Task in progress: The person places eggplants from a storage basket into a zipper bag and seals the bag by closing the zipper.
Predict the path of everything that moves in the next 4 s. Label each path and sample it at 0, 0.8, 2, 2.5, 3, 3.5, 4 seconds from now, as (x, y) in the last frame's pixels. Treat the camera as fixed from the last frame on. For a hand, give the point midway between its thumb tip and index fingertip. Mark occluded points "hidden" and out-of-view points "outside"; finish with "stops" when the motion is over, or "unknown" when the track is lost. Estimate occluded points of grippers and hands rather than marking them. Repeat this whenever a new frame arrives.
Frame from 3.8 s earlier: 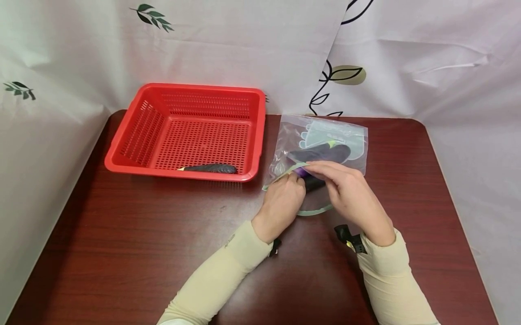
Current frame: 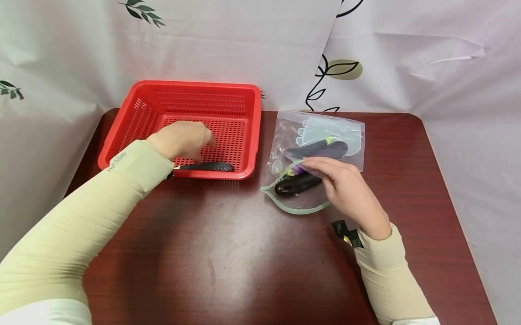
dark eggplant with green stem: (206, 167) (206, 167) (207, 167) (209, 165) (206, 164) (206, 153) (203, 137)
left hand: (201, 155) (194, 163) (195, 166) (196, 167) (193, 162) (192, 150) (191, 139)

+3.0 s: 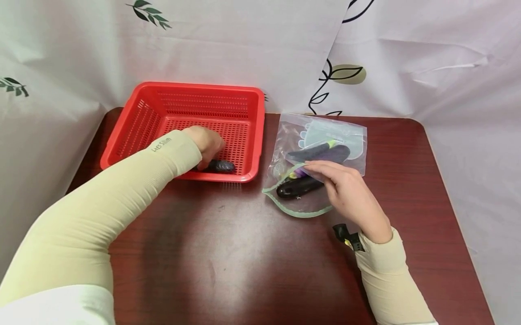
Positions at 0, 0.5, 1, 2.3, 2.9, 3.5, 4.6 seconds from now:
dark eggplant with green stem: (210, 166) (211, 156) (208, 139) (204, 147) (222, 172) (251, 197) (294, 198)
left hand: (196, 163) (196, 151) (194, 140) (196, 153) (209, 180) (240, 204) (278, 203)

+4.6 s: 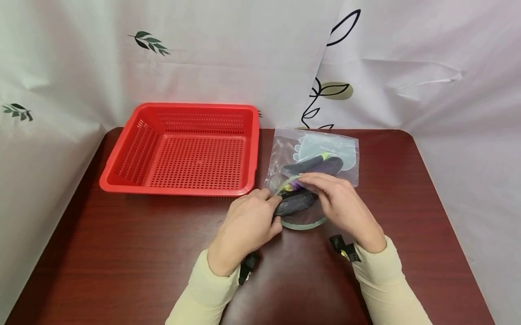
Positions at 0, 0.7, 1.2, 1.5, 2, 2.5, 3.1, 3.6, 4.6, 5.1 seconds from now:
dark eggplant with green stem: (284, 207) (302, 203) (309, 200) (310, 197) (310, 196) (306, 201) (306, 201) (306, 201) hidden hidden
left hand: (273, 213) (283, 209) (293, 201) (296, 198) (306, 199) (264, 201) (265, 200) (254, 191) (292, 196) (358, 204)

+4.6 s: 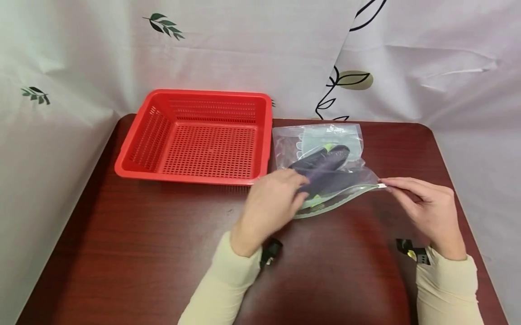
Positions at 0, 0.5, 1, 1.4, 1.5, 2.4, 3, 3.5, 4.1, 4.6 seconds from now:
left hand: (307, 190) (375, 199) (377, 193) (375, 193) (375, 193) (371, 193) (366, 194) (363, 194) (362, 194) (358, 193)
right hand: (386, 186) (383, 193) (383, 196) (385, 195) (384, 195) (385, 194) (385, 194) (387, 192) (389, 191) (391, 191)

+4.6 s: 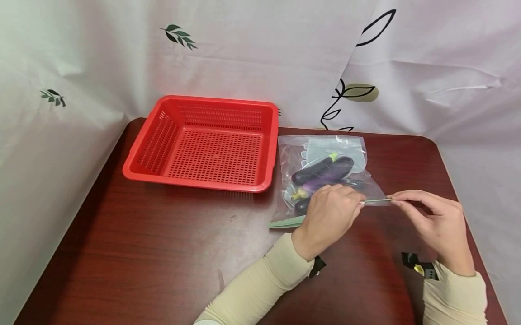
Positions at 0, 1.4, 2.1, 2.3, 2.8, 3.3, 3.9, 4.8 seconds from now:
left hand: (362, 203) (350, 202) (342, 204) (341, 204) (335, 204) (332, 204) (325, 202) (316, 201)

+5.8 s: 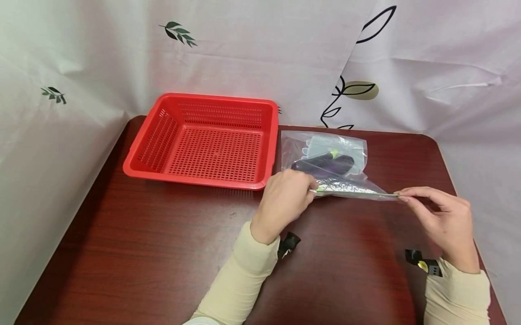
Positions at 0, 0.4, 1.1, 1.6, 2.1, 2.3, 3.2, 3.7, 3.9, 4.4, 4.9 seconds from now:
left hand: (307, 196) (304, 193) (297, 191) (299, 187) (295, 187) (290, 188) (285, 185) (283, 184) (281, 183) (277, 183) (273, 183)

